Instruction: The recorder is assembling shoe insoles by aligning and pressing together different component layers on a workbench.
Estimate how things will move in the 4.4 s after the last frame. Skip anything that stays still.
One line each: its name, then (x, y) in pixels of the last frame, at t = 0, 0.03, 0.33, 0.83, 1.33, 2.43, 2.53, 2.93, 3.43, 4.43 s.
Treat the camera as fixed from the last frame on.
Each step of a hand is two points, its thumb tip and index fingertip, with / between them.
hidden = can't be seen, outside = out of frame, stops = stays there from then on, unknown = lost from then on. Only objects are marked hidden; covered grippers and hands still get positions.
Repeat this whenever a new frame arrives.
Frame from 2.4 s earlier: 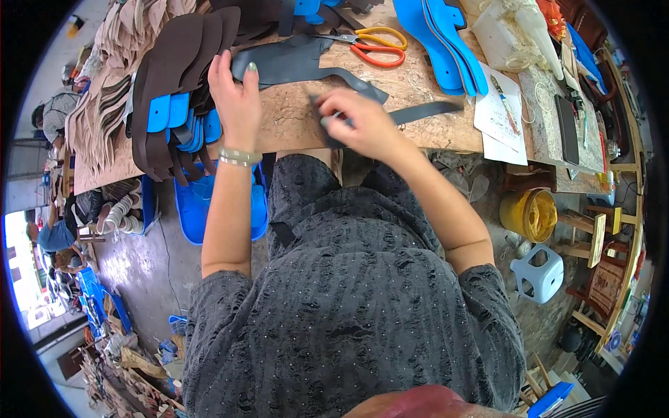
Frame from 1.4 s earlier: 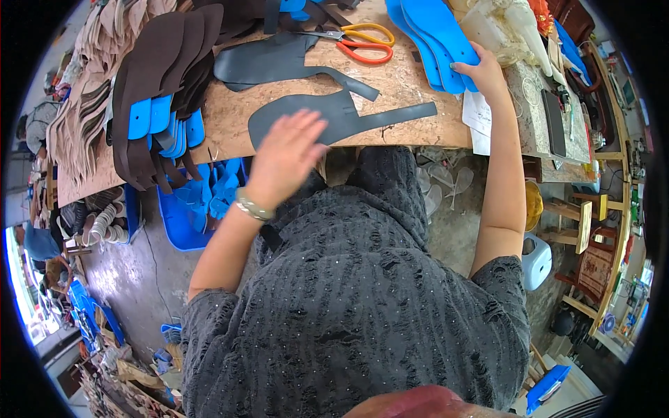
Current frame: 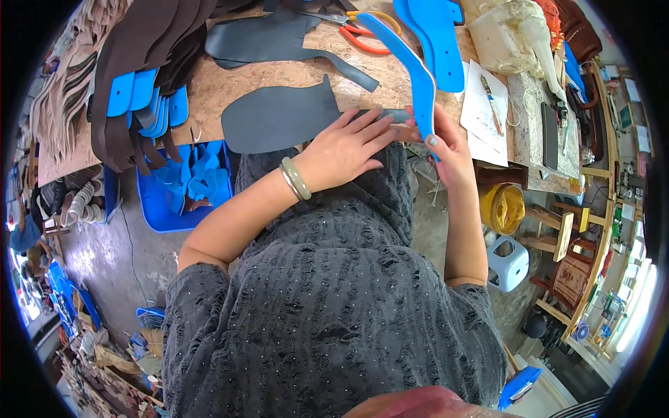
dark grey leather insole cover with strap: (298, 115) (298, 115) (298, 115) (305, 140) (304, 141) (311, 133) (311, 133) (292, 140) (246, 162) (252, 133)
blue insole with reddish-brown underside: (415, 71) (417, 71) (365, 77) (283, 116) (283, 115) (312, 110) (311, 110) (291, 113) (255, 132) (300, 120)
left hand: (377, 165)/(392, 130) (378, 164)/(394, 130) (333, 159)/(341, 140) (221, 140)/(218, 125) (227, 138)/(220, 122) (285, 139)/(295, 101) (287, 139)/(295, 102) (232, 137)/(238, 132) (253, 153)/(268, 123) (281, 118)/(282, 89)
right hand: (430, 131)/(421, 97) (428, 132)/(421, 97) (404, 129)/(408, 87) (355, 122)/(335, 93) (355, 120)/(335, 93) (367, 104)/(355, 87) (351, 113)/(341, 95) (330, 121)/(311, 99) (291, 148)/(270, 119) (318, 122)/(306, 100)

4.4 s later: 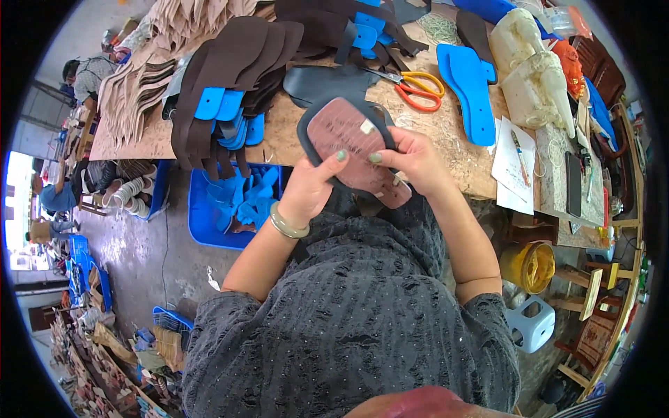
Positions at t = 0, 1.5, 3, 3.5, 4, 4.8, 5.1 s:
dark grey leather insole cover with strap: (319, 159) (321, 7) (316, 31) stops
blue insole with reddish-brown underside: (359, 154) (363, 18) (358, 44) stops
dark grey leather insole cover with strap: (332, 83) (332, 83) (332, 83) (332, 83) (332, 83) (360, 168) (361, 167)
blue insole with reddish-brown underside: (471, 92) (471, 92) (471, 92) (465, 85) (468, 76) (363, 142) (365, 143)
left hand: (343, 151)/(345, 129) (317, 138)/(320, 125) (337, 155)/(322, 116) (399, 201)/(403, 172) (307, 152)/(305, 136) (319, 162)/(309, 129) (324, 163)/(311, 124)
right hand: (371, 160)/(363, 141) (333, 49)/(330, 33) (479, 143)/(489, 134) (478, 117)/(483, 108) (492, 126)/(473, 106) (414, 166)/(405, 140) (415, 166)/(406, 140)

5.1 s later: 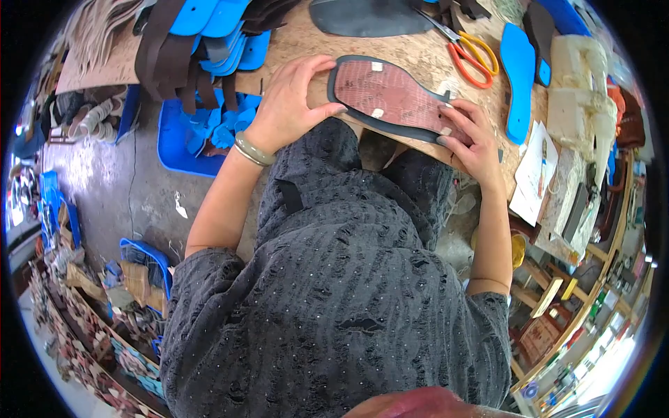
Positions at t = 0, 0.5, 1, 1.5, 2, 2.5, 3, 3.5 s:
dark grey leather insole cover with strap: (387, 127) (415, 132) (415, 132) (415, 132) (387, 109) (379, 71) (384, 88) (360, 104)
blue insole with reddish-brown underside: (403, 102) (431, 110) (431, 116) (423, 113) (409, 86) (417, 65) (430, 89) (392, 80)
left hand: (341, 109)/(336, 58) (389, 119)/(418, 87) (386, 122)/(415, 93) (386, 118)/(416, 82) (282, 42)/(292, 23) (416, 72)/(431, 60) (412, 84)/(419, 71) (357, 61)/(369, 48)
right hand: (445, 141)/(445, 110) (473, 131)/(478, 104) (463, 141)/(469, 115) (460, 136)/(459, 115) (406, 115)/(409, 78) (406, 104)/(425, 74) (439, 109)/(431, 73) (423, 153)/(414, 125)

